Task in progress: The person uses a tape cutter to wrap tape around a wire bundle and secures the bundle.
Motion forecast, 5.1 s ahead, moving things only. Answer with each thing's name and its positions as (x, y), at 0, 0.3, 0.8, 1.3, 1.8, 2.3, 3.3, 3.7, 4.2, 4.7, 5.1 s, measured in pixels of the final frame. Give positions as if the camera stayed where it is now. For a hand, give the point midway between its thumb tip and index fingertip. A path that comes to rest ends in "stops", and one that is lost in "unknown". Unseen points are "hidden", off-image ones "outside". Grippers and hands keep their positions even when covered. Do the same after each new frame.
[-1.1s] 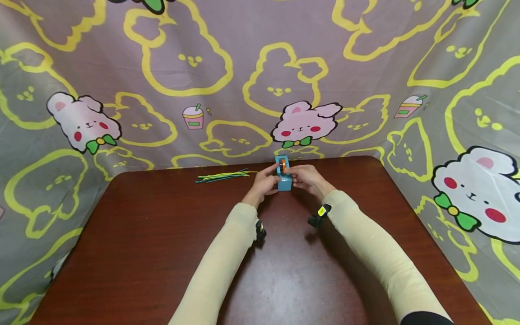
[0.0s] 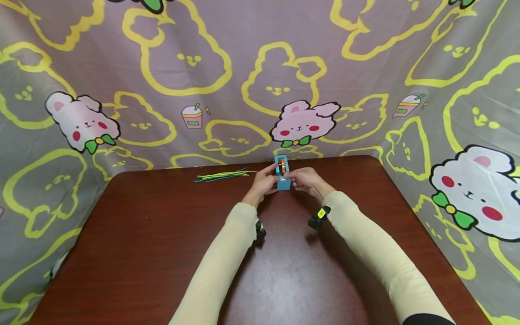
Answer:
strip of clear tape: hidden hidden (282, 177) (283, 178) (285, 179) (286, 181) (286, 184) (286, 185) (287, 187) stops
right hand: (285, 177) (285, 178) (285, 180) (286, 181) (288, 184) (288, 186) (288, 193) (288, 195) (287, 197) (288, 199) (287, 201)

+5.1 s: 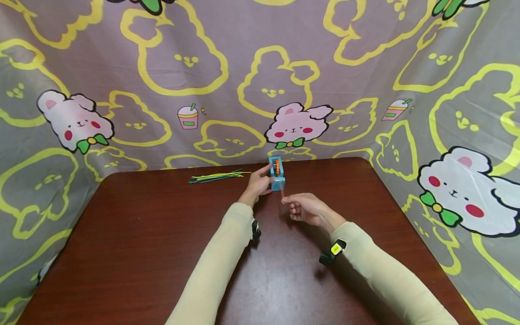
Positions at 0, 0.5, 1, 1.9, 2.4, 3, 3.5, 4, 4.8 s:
strip of clear tape: (282, 190) (282, 192) (282, 194) (283, 198) (283, 199) (284, 201) (285, 203) stops
right hand: (282, 201) (282, 205) (282, 209) (284, 215) (285, 219) (286, 223) (288, 225) (289, 229) (292, 231)

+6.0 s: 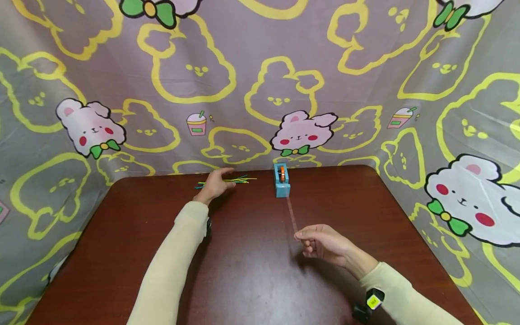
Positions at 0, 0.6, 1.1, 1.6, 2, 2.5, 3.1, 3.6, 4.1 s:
left hand: (234, 177) (217, 181) (216, 181) (218, 184) (219, 187) (218, 190) (214, 191) stops

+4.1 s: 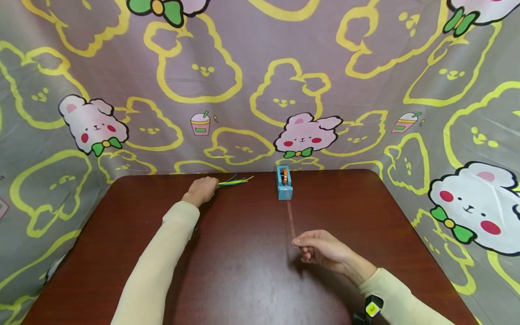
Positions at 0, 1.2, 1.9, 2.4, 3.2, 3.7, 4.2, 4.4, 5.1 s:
bundle of yellow, green and blue wires: (224, 183) (226, 183) (226, 183) (229, 187) (239, 198) (252, 207) (266, 213) (272, 215) (289, 222)
left hand: (214, 190) (217, 189) (215, 191) (219, 193) (229, 204) (244, 213) (258, 218) (263, 220) (279, 228)
right hand: (294, 245) (296, 243) (297, 241) (298, 239) (298, 236) stops

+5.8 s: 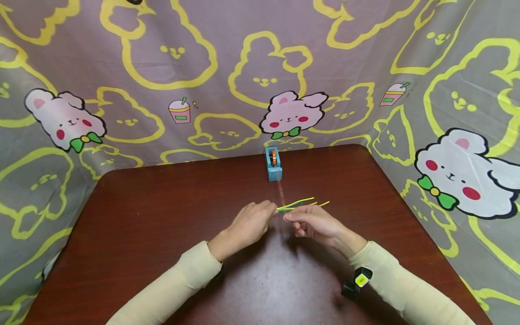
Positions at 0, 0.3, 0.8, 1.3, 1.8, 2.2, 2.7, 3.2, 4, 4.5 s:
right hand: (286, 219) (284, 220) (285, 224) (283, 225) (283, 225) (282, 222) (283, 217) (282, 217) (282, 213) (291, 209)

